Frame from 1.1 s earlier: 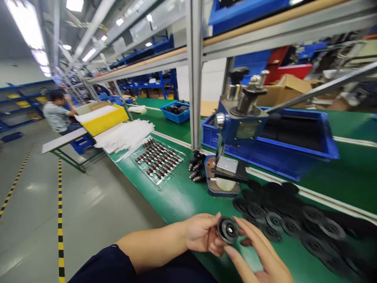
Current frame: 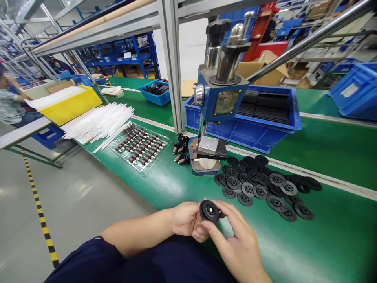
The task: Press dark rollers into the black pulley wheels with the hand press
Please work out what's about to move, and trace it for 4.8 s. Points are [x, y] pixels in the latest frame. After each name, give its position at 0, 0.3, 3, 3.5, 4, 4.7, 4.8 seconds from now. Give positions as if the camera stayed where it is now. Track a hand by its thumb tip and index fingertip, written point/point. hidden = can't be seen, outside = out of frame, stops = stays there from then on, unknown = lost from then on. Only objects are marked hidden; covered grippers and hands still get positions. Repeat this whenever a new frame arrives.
dark roller with white tip: hidden hidden [144, 134] [144, 134] [165, 152] [224, 201] [224, 201]
black pulley disc: hidden hidden hidden [252, 204] [249, 208] [234, 198] [234, 197]
left hand: [207, 198]/[201, 224] [208, 205]/[215, 221] [148, 132]/[143, 134] [147, 133]/[143, 137] unknown

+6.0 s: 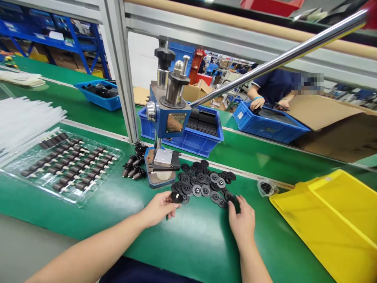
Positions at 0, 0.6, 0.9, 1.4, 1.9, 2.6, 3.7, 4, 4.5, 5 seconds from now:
dark roller with white tip: [176, 199] [174, 196] [174, 200] [173, 201] [170, 206] [172, 208] [170, 208] [170, 206] [177, 197] [149, 163]
black pulley disc: [177, 197] [176, 196] [175, 199] [176, 199] [177, 204] [179, 206] [178, 205] [179, 205] [179, 196] [150, 162]
small black pulley wheel: [234, 204] [229, 184] [200, 206] [189, 210] [193, 203] [182, 206] [181, 205] [182, 204] [184, 197] hidden
left hand: [179, 205]/[178, 203] [181, 204]/[177, 201] [181, 207]/[177, 204] [181, 208]/[178, 204] [179, 210]/[180, 208] [179, 209]/[185, 206] [177, 208]/[183, 206] [179, 209]/[181, 202] [182, 202]/[176, 200] [162, 170]/[159, 161]
right hand: [229, 201]/[233, 195] [225, 178]/[229, 178] [197, 203]/[203, 194] [184, 215]/[189, 203] [187, 209]/[192, 199] [180, 212]/[184, 200] [180, 211]/[182, 200] [178, 211]/[184, 198] [192, 195]/[186, 194] [189, 195]/[187, 198]

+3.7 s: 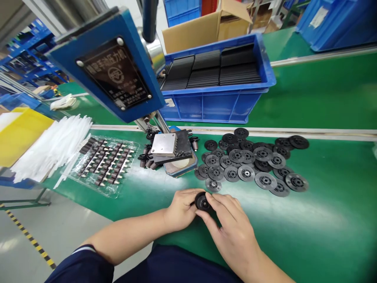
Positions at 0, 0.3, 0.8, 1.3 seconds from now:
dark roller with white tip: [194, 203] [194, 200] [200, 189] [125, 166]
black pulley disc: [202, 200] [205, 199] [203, 188] [126, 165]
small black pulley wheel: [204, 202] [207, 201] [212, 188] hidden
left hand: [203, 203]/[211, 200] [206, 204]/[208, 195] [206, 198]/[201, 193] [140, 176]/[142, 159]
right hand: [204, 210]/[205, 197] [203, 209]/[208, 193] [222, 186]/[215, 183] [217, 186]/[218, 187]

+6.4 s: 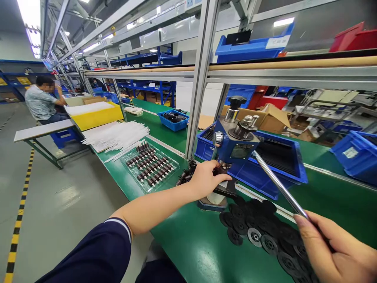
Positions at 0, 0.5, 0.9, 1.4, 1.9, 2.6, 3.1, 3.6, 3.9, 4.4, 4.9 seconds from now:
black pulley disc: [219, 171] [220, 172] [220, 171] [220, 170] [210, 252] outside outside [210, 274] [211, 267] [227, 282] outside
small black pulley wheel: hidden hidden hidden hidden [211, 251] outside outside [212, 277] [213, 268] [230, 282] outside
hand press lever with red knob: hidden [281, 196] [282, 197] [284, 201] [281, 138] stops
left hand: [233, 177]/[221, 174] [232, 177]/[222, 174] [232, 178]/[223, 174] [231, 176]/[221, 174] [206, 242]/[206, 250] outside [208, 277]/[212, 277] [203, 259]/[206, 263] [205, 256]/[208, 262] [220, 275]/[216, 273] outside/[218, 278]

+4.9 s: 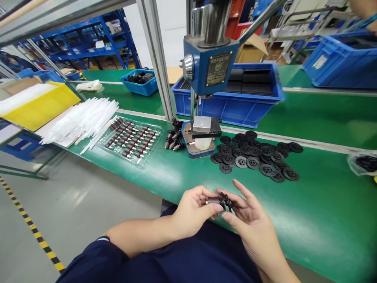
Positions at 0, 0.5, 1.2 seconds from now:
dark roller with white tip: [214, 202] [209, 183] hidden
black pulley disc: [225, 203] [219, 182] [216, 202]
small black pulley wheel: [229, 203] [222, 181] [217, 202]
left hand: [225, 207]/[217, 200] [214, 183]/[210, 181] [213, 193]/[212, 206]
right hand: [225, 209]/[234, 181] [266, 203]/[258, 187] [210, 210]/[215, 191]

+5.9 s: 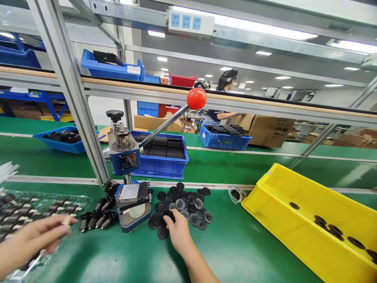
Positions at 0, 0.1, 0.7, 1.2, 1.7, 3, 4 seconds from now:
dark roller with white tip: hidden [101, 242] [151, 233] [148, 231] [145, 233] [146, 230] [149, 228]
black pulley disc: [169, 216] [163, 221] [159, 225] [154, 226] [152, 233] [148, 227] [151, 227]
right hand: [166, 217]/[163, 216] [161, 221]/[158, 219] [157, 226]/[154, 221] [152, 234]/[148, 220] [148, 244]/[145, 224] [190, 202]/[192, 197] [229, 193]/[233, 193]

